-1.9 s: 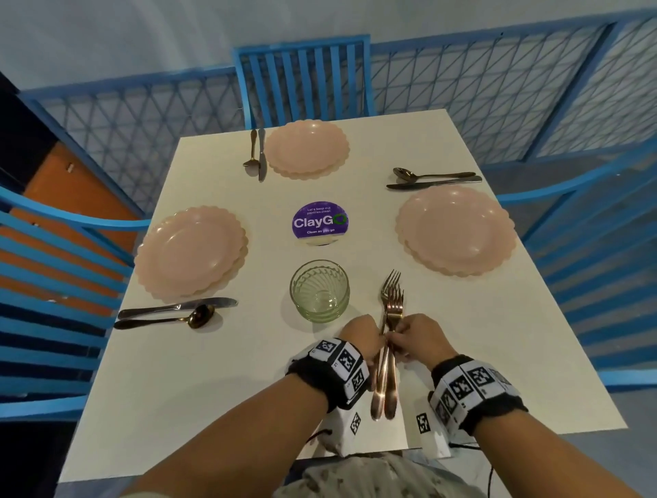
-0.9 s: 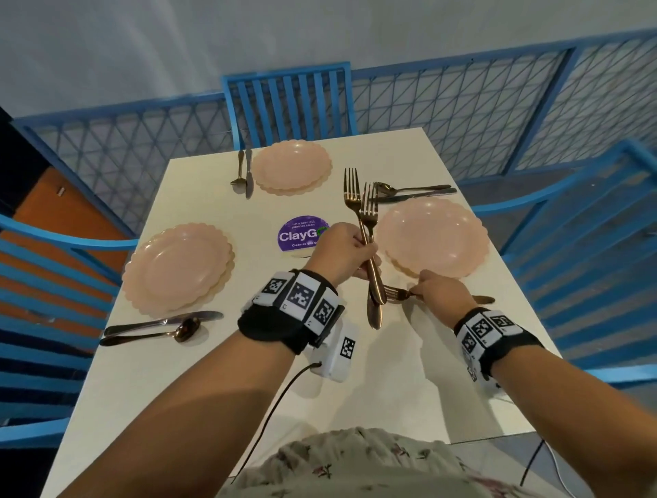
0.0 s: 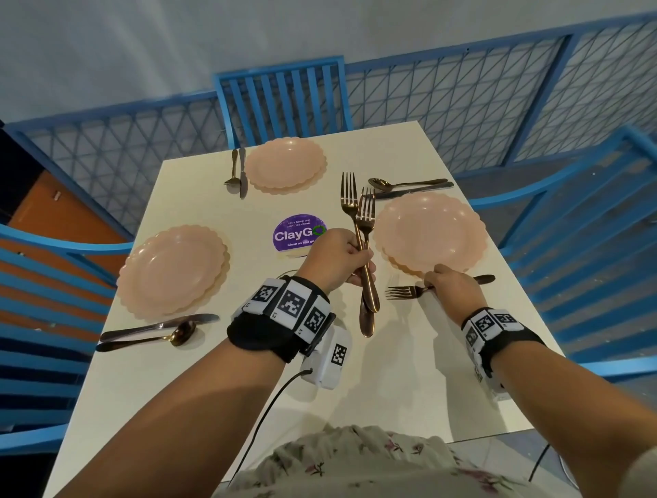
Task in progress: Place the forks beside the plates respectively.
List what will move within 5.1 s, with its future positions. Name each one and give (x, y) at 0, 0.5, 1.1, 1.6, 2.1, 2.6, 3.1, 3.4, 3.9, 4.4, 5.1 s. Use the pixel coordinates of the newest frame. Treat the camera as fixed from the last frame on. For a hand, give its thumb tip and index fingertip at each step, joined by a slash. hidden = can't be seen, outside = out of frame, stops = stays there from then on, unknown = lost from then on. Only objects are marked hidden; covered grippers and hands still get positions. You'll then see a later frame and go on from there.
copper fork: (439, 287) (448, 283) (454, 283) stops
copper fork: (358, 243) (355, 243) (357, 243) (356, 243) (351, 244) (333, 239) (243, 239) (179, 219) (165, 211) (182, 220) (180, 223)
copper fork: (368, 252) (364, 252) (367, 252) (366, 252) (363, 253) (348, 243) (283, 249) (230, 238) (199, 233) (203, 239) (205, 237)
left hand: (371, 251)/(369, 252) (368, 251)/(368, 252) (370, 251)/(371, 253) (370, 251)/(370, 253) (367, 251)/(366, 254) (351, 244)/(351, 247) (271, 243)/(272, 248) (183, 230)/(192, 230) (158, 217)/(162, 218) (180, 226)/(181, 224) (171, 222)/(179, 224)
right hand: (433, 289)/(430, 288) (446, 285)/(444, 285) (448, 285)/(449, 286) (449, 283)/(452, 284) (441, 269)/(447, 270) (343, 233)/(338, 237) (281, 227)/(280, 235) (230, 219)/(227, 224) (199, 216)/(198, 217) (202, 222)/(206, 223) (205, 221)/(206, 221)

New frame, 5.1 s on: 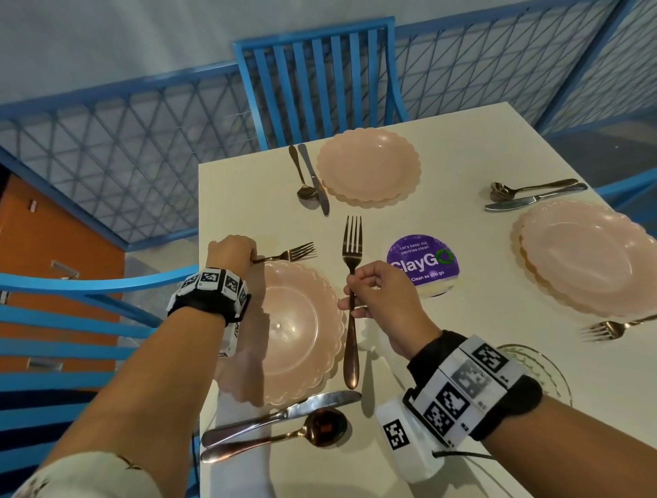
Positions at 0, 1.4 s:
copper fork: (263, 259) (260, 274)
left hand: (244, 256)/(251, 256) (335, 285)/(339, 311)

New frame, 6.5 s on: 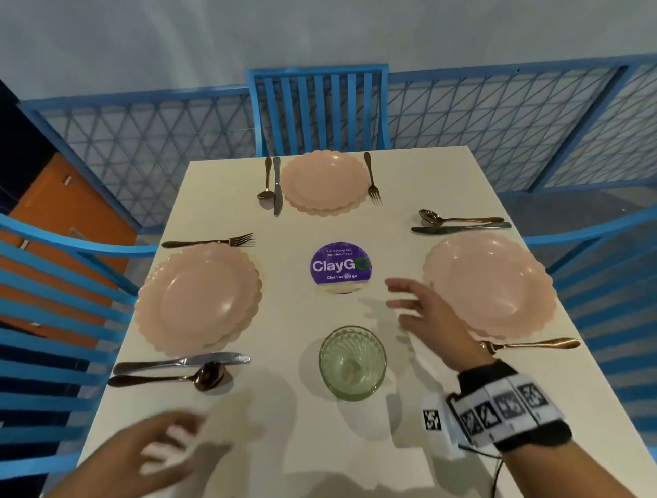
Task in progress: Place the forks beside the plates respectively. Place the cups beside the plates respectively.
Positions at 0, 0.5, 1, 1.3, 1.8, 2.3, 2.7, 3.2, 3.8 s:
ribbed glass cup: (352, 368) (352, 370) (355, 336) (381, 289) (417, 230) stops
ribbed glass cup: (352, 360) (352, 360) (352, 322) (335, 250) (321, 245) (323, 255) (327, 264) (313, 245) (288, 196)
ribbed glass cup: (352, 363) (352, 365) (353, 327) (334, 256) (321, 249) (323, 259) (327, 269) (325, 264) (344, 261)
left hand: outside/(217, 415) (358, 418)/(349, 325) (365, 365)/(352, 293) (357, 288)/(328, 225) (342, 275)/(316, 222) (344, 285)/(320, 232) (344, 300)/(321, 237) (324, 270)/(309, 212) (302, 206)/(273, 175)
right hand: (401, 319)/(386, 282) (340, 418)/(355, 337) (339, 376)/(358, 315) (363, 316)/(389, 268) (397, 242)/(433, 219) (374, 272)/(408, 226) (310, 300)/(326, 251) (302, 289)/(325, 246) (322, 281)/(347, 243)

